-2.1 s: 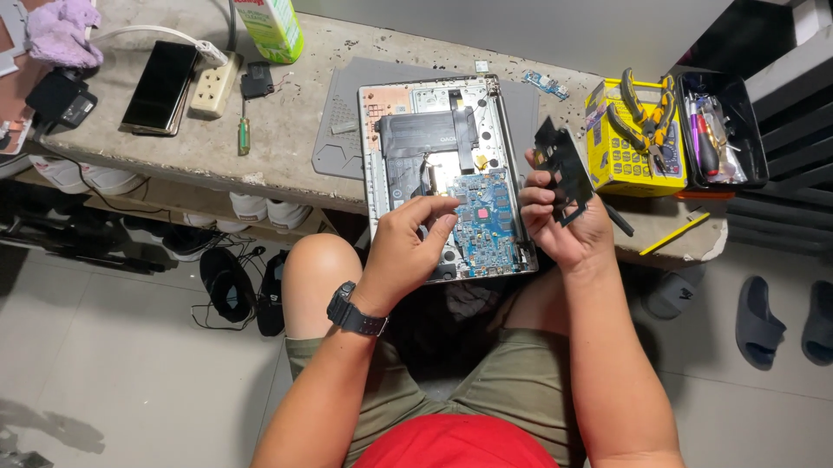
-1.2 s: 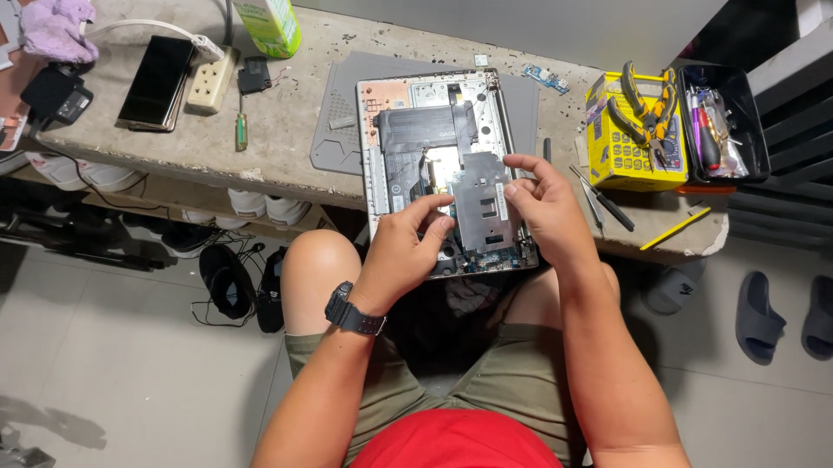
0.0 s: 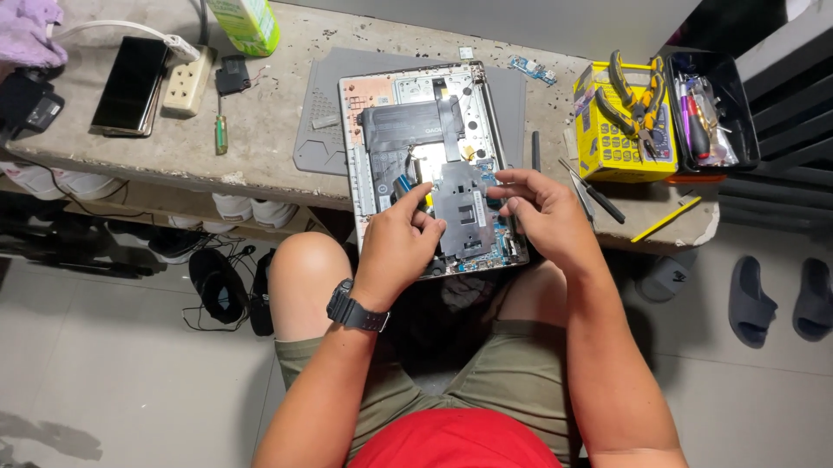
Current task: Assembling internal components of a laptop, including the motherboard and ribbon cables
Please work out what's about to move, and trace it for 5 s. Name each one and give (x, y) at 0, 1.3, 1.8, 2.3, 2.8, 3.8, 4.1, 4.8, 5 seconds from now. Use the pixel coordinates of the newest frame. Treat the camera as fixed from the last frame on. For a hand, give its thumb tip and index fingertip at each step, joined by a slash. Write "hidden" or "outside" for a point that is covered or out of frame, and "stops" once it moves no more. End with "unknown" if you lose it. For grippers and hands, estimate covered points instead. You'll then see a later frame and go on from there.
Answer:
metal shield plate: (463, 211) (500, 177) (484, 205) (484, 214) (479, 214) stops
left hand: (438, 223)/(430, 188) (488, 143)/(509, 97) (426, 209)/(433, 196) (472, 268)/(454, 226) (479, 266)/(455, 212) (476, 256)/(457, 209) (480, 260)/(464, 213) stops
right hand: (514, 205)/(495, 177) (515, 177)/(513, 131) (497, 219)/(513, 179) (493, 228)/(508, 190) (489, 232)/(503, 197) (508, 256)/(502, 242) (529, 247)/(521, 234) (521, 244)/(515, 235) (521, 243)/(515, 234)

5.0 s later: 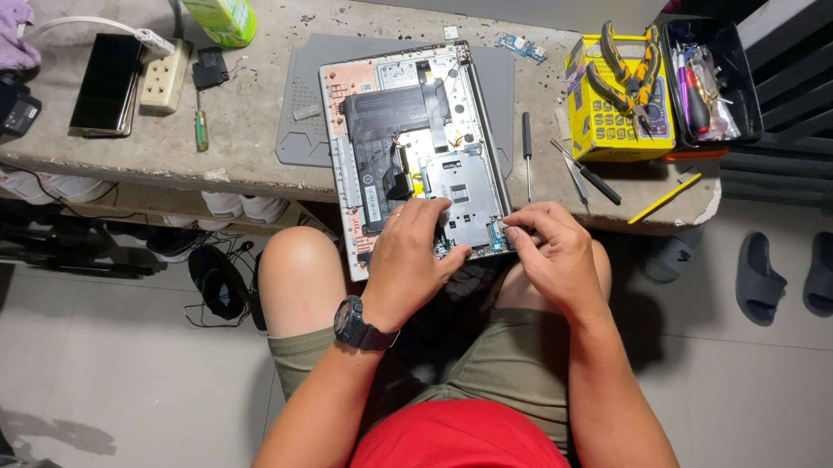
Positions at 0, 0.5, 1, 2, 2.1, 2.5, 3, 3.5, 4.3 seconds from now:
left hand: (465, 249)/(448, 202) (468, 249)/(451, 214) (467, 250)/(450, 215) (433, 223)/(438, 208) (438, 228)/(435, 211) (437, 223)/(436, 216) (436, 222)/(434, 218) (436, 223)/(433, 216) (480, 221)/(482, 197)
right hand: (511, 228)/(504, 220) (510, 230)/(505, 219) (509, 235)/(496, 225) (507, 240)/(487, 232) (503, 240)/(486, 230) (493, 238)/(488, 222) (492, 239)/(486, 228) (495, 236)/(487, 217) (515, 228)/(505, 206)

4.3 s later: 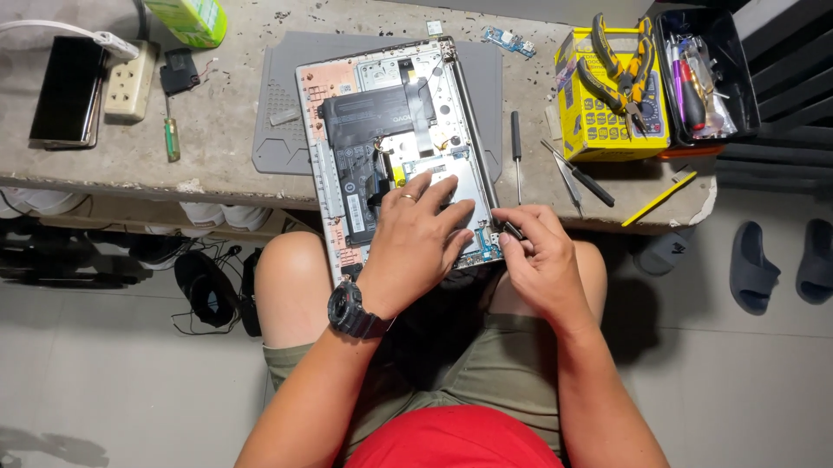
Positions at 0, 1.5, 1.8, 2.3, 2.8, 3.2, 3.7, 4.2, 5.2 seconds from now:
black precision screwdriver: (517, 143) (517, 143) (517, 143) (516, 124) (480, 119) (472, 111) (511, 110) (517, 105) (510, 107)
left hand: (469, 230)/(470, 204) (465, 239)/(469, 214) (469, 233)/(468, 212) (468, 226)/(464, 214) (414, 176)/(414, 158) (325, 70)/(327, 74) (309, 35)/(335, 35) (305, 37)/(337, 33) (315, 13)/(321, 20)
right hand: (505, 235)/(495, 212) (532, 227)/(524, 191) (521, 164)/(528, 142) (524, 154)/(522, 136) (484, 147)/(472, 127) (469, 139)/(463, 118) (501, 140)/(504, 117) stops

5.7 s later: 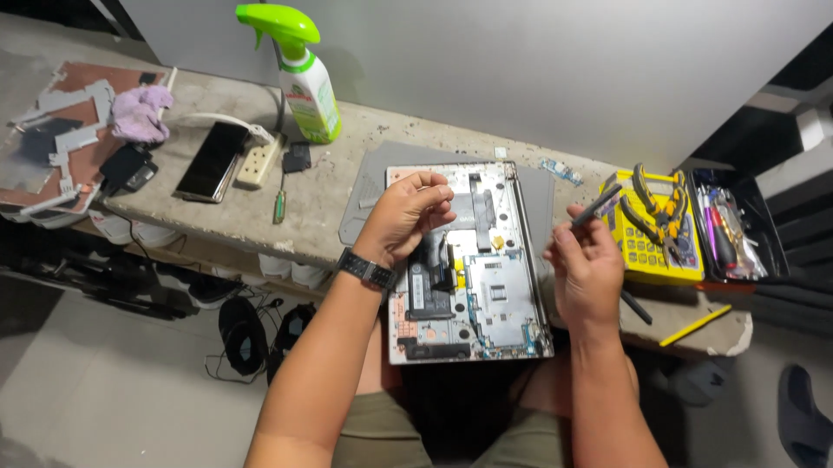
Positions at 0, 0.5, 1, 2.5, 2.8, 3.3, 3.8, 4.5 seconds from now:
black precision screwdriver: (590, 212) (535, 220) (537, 229) (566, 234) (581, 247) (547, 252) (533, 252) (512, 248)
tiny screw: hidden (469, 234) (469, 246) (497, 245) (518, 261) (503, 273) (496, 273) hidden
left hand: (449, 189)/(445, 183) (464, 233)/(468, 228) (455, 239)/(461, 234) (451, 248)/(457, 238) (487, 325)/(498, 328) (490, 317)/(490, 318) stops
right hand: (558, 230)/(570, 211) (502, 223)/(509, 215) (503, 234)/(510, 225) (527, 237)/(538, 228) (549, 252)/(556, 243) (520, 262)/(528, 251) (511, 263)/(516, 251) (509, 262)/(533, 215)

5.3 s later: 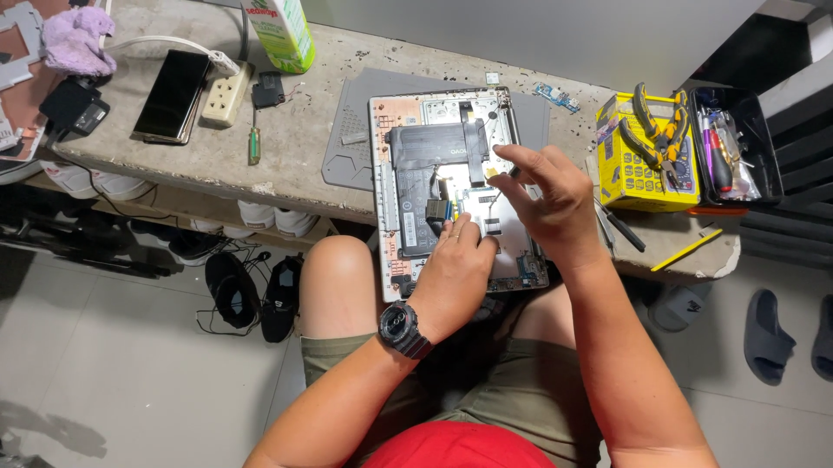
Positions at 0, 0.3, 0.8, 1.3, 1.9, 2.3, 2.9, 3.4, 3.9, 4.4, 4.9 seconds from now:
black precision screwdriver: (505, 179) (506, 179) (508, 177) (511, 176) (504, 181) (509, 181) (618, 197) (602, 211) (602, 215) (597, 221) (594, 229)
left hand: (484, 251)/(489, 247) (485, 252)/(487, 246) (483, 251)/(486, 247) (485, 250)/(486, 244) (500, 256)/(495, 248) (501, 257)/(492, 248) (510, 231)/(516, 215) (508, 225)/(520, 222) (505, 219)/(516, 216) (498, 215)/(505, 212) (499, 211)/(502, 210)
right hand: (506, 177)/(500, 146) (505, 176)/(503, 138) (504, 176)/(500, 141) (512, 178)/(506, 131) (503, 182)/(495, 143) (499, 193)/(505, 155) (570, 201)/(586, 193) (553, 221)/(567, 210) (550, 222)/(564, 212) (546, 221)/(561, 215) (540, 224)/(556, 221)

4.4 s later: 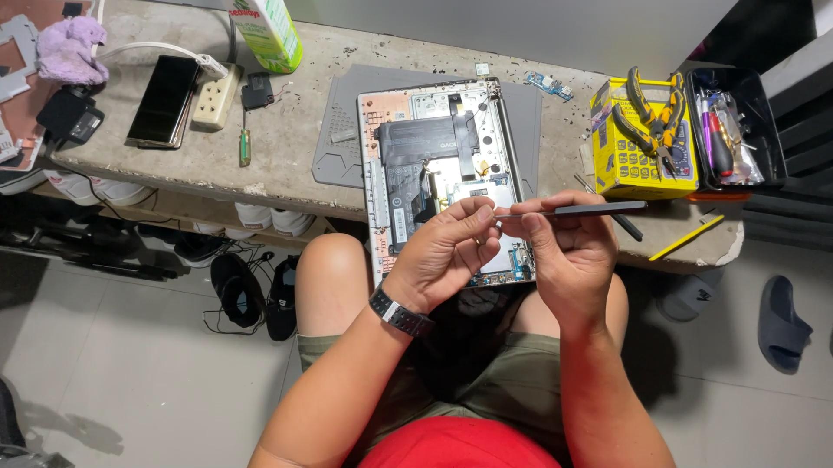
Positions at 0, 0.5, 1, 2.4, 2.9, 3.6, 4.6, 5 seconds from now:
black precision screwdriver: (583, 211) (579, 219) (578, 210) (522, 221) (522, 215) (516, 221) (515, 218) (522, 216)
left hand: (486, 208)/(494, 205) (486, 204)/(491, 203) (485, 203)/(493, 204) (480, 238)/(495, 213) (502, 237)/(512, 200) (502, 248)/(512, 218) (502, 269)/(499, 225) (474, 297)/(476, 255)
right hand: (531, 213)/(546, 206) (524, 216)/(541, 212) (527, 212)/(543, 206) (510, 232)/(505, 221) (514, 231)/(531, 175) (515, 218)/(504, 177) (512, 222)/(503, 184) (507, 228)/(509, 181)

